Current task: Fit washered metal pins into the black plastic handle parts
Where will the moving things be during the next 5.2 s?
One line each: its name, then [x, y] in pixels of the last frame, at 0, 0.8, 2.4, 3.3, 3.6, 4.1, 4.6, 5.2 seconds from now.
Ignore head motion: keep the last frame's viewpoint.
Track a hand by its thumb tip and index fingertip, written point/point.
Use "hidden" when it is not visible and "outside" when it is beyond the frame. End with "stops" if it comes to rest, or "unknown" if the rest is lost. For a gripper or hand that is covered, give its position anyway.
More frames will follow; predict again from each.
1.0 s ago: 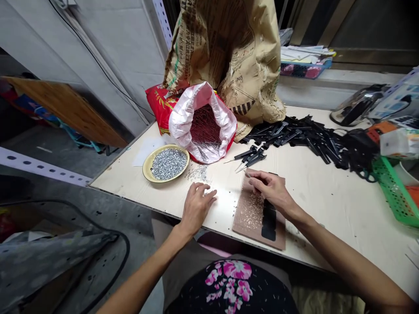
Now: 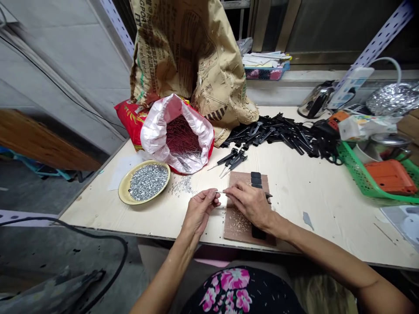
black plastic handle with metal pin: [254, 194] [262, 199] [281, 198] [298, 190] stops
black plastic handle with metal pin: [238, 161] [238, 161] [238, 161] [238, 161] [238, 161] [235, 162] [255, 158] [244, 200]
left hand: [217, 192]/[217, 191] [231, 191]/[229, 192] [244, 195]/[244, 186] [243, 196]/[245, 187] [243, 197]/[246, 188] [186, 213]/[187, 210] [183, 227]/[187, 225] [206, 197]/[204, 197]
right hand: [230, 195]/[224, 193] [240, 194]/[236, 194] [269, 200]/[266, 204] [283, 186]/[278, 185] [264, 173]/[262, 173] [232, 168]/[231, 169] [243, 160]/[237, 158] [224, 202]/[215, 198]

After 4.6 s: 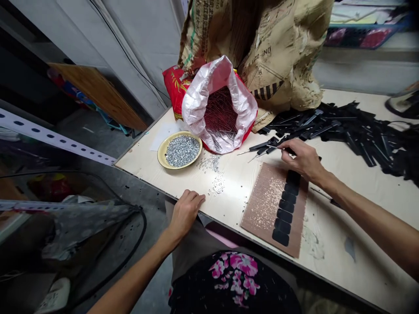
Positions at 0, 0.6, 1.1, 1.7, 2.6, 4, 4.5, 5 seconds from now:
black plastic handle with metal pin: [300, 154] [274, 196] [291, 200] [297, 205] [301, 203] [302, 196] [307, 195] [312, 194]
left hand: [204, 200]/[207, 199] [234, 181]/[231, 180] [255, 180]/[249, 179] [261, 184]/[257, 180] [266, 187]/[263, 187] [271, 183]/[262, 185] [270, 182]/[265, 187] [276, 181]/[268, 188]
right hand: [285, 152]/[277, 148] [252, 192]/[243, 185] [267, 191]/[260, 182] [275, 191]/[270, 189] [278, 193]/[273, 192] [281, 188]/[275, 188] [283, 190]/[277, 190] [286, 191]/[280, 194]

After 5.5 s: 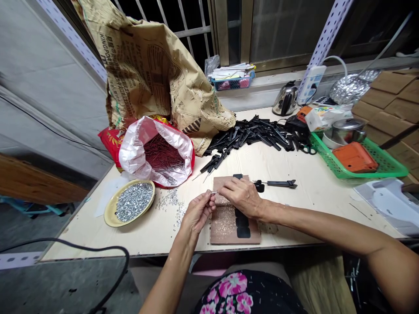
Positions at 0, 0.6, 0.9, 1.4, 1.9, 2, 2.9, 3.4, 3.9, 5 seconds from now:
black plastic handle with metal pin: [247, 188] [249, 188] [250, 190] [249, 191] [250, 195] [249, 196] [268, 175] [265, 191] [271, 191] [286, 183]
left hand: [213, 191]/[214, 195] [214, 193]/[215, 194] [217, 193]/[217, 194] [219, 193]/[219, 196] [218, 195]/[218, 199] [218, 196]/[218, 200] [228, 206]/[225, 191] [228, 205]/[224, 191] [228, 206]/[225, 192] [168, 234]/[172, 229]
right hand: [224, 191]/[223, 193] [226, 190]/[225, 192] [224, 192]/[223, 189] [226, 193]/[224, 193] [224, 195]/[225, 195] [223, 198]/[223, 196] [248, 187]/[249, 189] [248, 191]/[249, 197] [250, 197]/[250, 197] [193, 166]/[189, 166]

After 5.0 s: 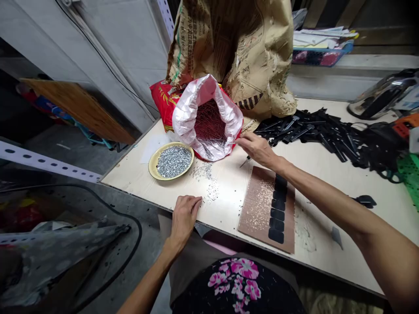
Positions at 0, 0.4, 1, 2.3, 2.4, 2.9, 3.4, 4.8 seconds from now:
black plastic handle with metal pin: [252, 146] [274, 180] [255, 206] [273, 212] [274, 212] [280, 213] [281, 212] [285, 210]
left hand: [201, 202]/[203, 198] [205, 199]/[207, 197] [205, 190]/[204, 191] [234, 193]/[233, 188] [236, 192]/[234, 188] [242, 193]/[239, 188] [246, 195]/[243, 191] [259, 194]/[255, 191]
right hand: [240, 146]/[235, 143] [253, 180]/[247, 175] [230, 202]/[222, 197] [247, 201]/[240, 195] [248, 201]/[241, 194] [252, 200]/[248, 197] [253, 200]/[250, 198] [265, 200]/[259, 195]

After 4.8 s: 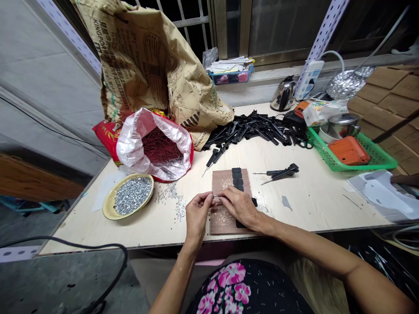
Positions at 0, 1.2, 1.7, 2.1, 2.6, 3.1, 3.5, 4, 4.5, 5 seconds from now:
black plastic handle with metal pin: [242, 201] [251, 195] [250, 197] [251, 197] [251, 197] [252, 195] [252, 185] [251, 188] [253, 191] [263, 178]
left hand: [214, 195]/[213, 194] [214, 194]/[214, 192] [213, 195]/[213, 193] [215, 196]/[214, 195] [217, 196]/[216, 195] [217, 194]/[216, 192] [218, 193]/[215, 193] [218, 192]/[215, 192] [219, 191]/[217, 191] [218, 192]/[214, 182]
right hand: [222, 198]/[217, 196] [224, 195]/[222, 194] [224, 196]/[224, 197] [224, 198]/[222, 197] [225, 196]/[225, 198] [226, 194]/[225, 196] [226, 193]/[224, 196] [226, 192]/[226, 195] [225, 192]/[225, 192] [238, 180]/[237, 180]

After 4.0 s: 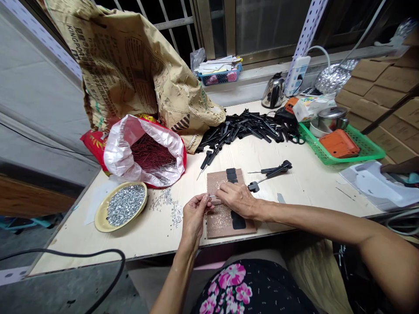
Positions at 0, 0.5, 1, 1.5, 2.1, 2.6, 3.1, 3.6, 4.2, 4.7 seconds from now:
black plastic handle with metal pin: [242, 191] [244, 194] [254, 180] [256, 176] [258, 192] [262, 184] [263, 182] [263, 192] [274, 182] [300, 183]
left hand: [211, 196]/[209, 195] [212, 195]/[211, 194] [212, 196]/[208, 186] [223, 203]/[220, 189] [223, 203]/[221, 188] [223, 202]/[221, 188] [224, 203]/[222, 189] [224, 203]/[222, 189] [222, 205]/[220, 191] [204, 220]/[206, 207]
right hand: [220, 195]/[221, 198] [219, 195]/[220, 195] [232, 182]/[231, 182] [236, 180]/[238, 181] [241, 195]/[243, 196] [242, 197]/[246, 196] [243, 195]/[244, 196] [242, 200]/[246, 201] [254, 187]/[258, 189] [204, 173]/[201, 175]

